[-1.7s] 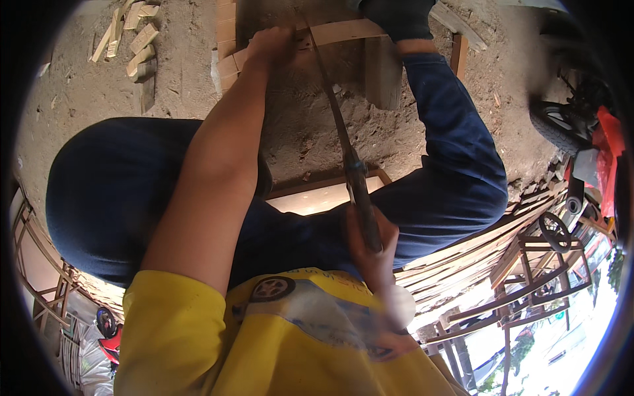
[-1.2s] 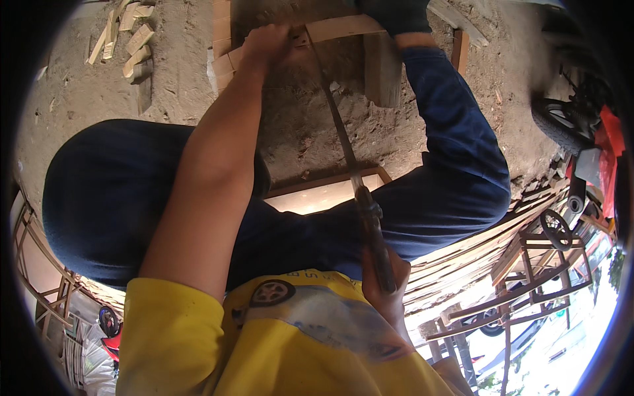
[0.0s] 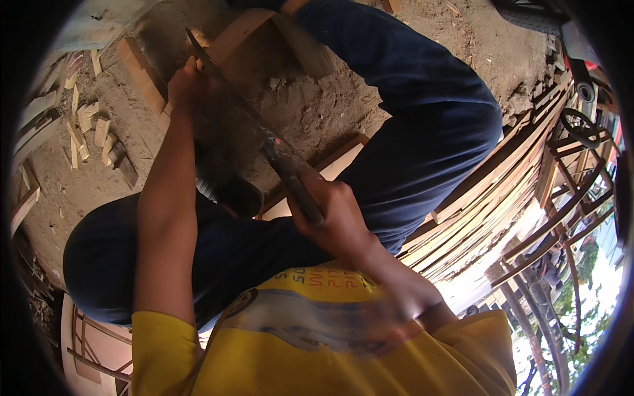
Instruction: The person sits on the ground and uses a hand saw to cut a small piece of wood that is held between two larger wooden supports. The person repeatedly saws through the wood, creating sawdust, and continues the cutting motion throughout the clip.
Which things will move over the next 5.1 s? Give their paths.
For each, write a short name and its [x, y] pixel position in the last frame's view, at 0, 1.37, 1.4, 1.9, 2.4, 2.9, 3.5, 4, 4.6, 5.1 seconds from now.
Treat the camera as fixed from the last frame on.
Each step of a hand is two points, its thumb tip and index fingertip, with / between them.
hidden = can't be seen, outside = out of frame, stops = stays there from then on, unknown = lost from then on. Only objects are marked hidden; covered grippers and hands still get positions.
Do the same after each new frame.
hand saw: [263, 137] [287, 152] [272, 135] [281, 147] [302, 163] [278, 134] [290, 145] [322, 149] [257, 96] [229, 96]
light wooden plank: [218, 49] [227, 45] [228, 47] [230, 43] [229, 42] [230, 42] [229, 41] [222, 42] [223, 44] [220, 51]
left hand: [211, 72]/[198, 68] [226, 65]/[209, 57] [227, 64]/[210, 56] [223, 60]/[206, 55] [228, 62]/[209, 56] [225, 63]/[208, 55] [219, 60]/[210, 52] [223, 64]/[200, 55] [222, 65]/[200, 61] [218, 65]/[201, 64]
right hand: [293, 197]/[296, 189] [310, 217]/[323, 223] [301, 196]/[315, 203] [315, 217]/[323, 221] [333, 229]/[330, 215] [319, 215]/[317, 202] [328, 204]/[324, 201] [362, 215]/[364, 216] [298, 160]/[306, 162] [260, 151]/[272, 159]

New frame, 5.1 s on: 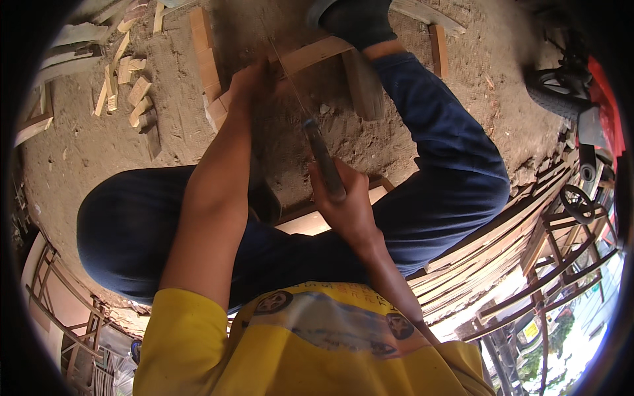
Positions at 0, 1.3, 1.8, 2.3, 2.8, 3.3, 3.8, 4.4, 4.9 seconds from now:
hand saw: [305, 115] [327, 186] [328, 184] [339, 191] [335, 155] [345, 142] [306, 110] [316, 143] [300, 117]
light wooden plank: [289, 63] [283, 58] [285, 58] [291, 58] [301, 55] [313, 56] [298, 60] [293, 63] [292, 61]
left hand: [284, 76]/[267, 67] [273, 73]/[261, 60] [269, 69]/[262, 55] [268, 74]/[265, 63] [274, 72]/[268, 59] [284, 69]/[282, 53] [281, 74]/[279, 58] [274, 75]/[274, 61] [274, 76]/[271, 61]
right hand: [318, 174]/[325, 185] [333, 243]/[335, 242] [337, 243]/[340, 248] [352, 246]/[353, 253] [349, 217]/[355, 222] [357, 228]/[360, 230] [323, 167]/[326, 178] [321, 197]/[324, 206] [307, 181]/[315, 193]

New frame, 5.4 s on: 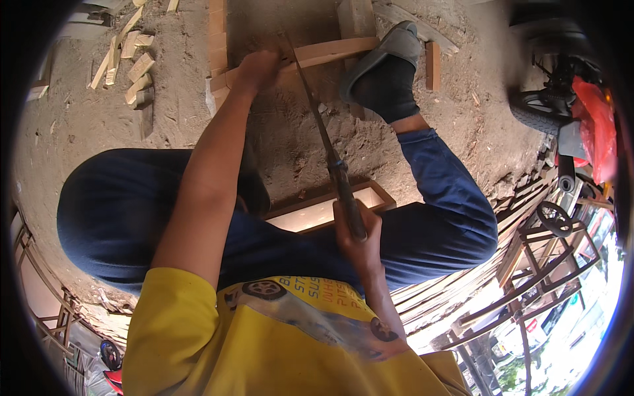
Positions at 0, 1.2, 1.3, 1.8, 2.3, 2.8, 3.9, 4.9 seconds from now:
hand saw: [328, 147] [325, 143] [326, 145] [311, 108] [308, 113] [327, 163] [319, 145] [296, 155]
right hand: [336, 209]/[338, 216] [330, 196]/[331, 201] [330, 196]/[333, 205] [316, 164]/[319, 175] [311, 170]/[314, 179] [325, 209]/[328, 221] [324, 199]/[327, 206] [312, 216]/[317, 230]

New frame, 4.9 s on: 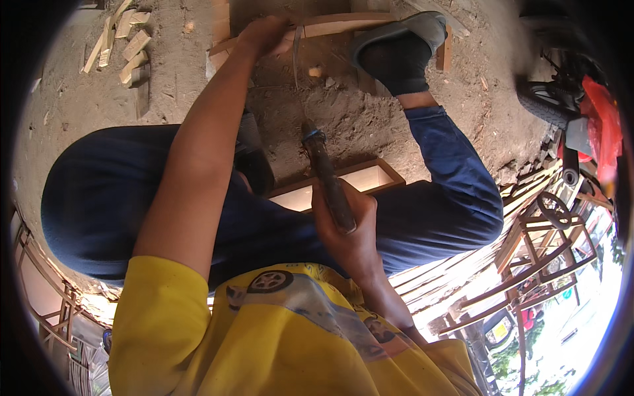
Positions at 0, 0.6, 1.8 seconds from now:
hand saw: [308, 127] [336, 125] [342, 123]
right hand: [324, 193]/[330, 209] [339, 166]/[342, 176] [347, 181]/[349, 191]

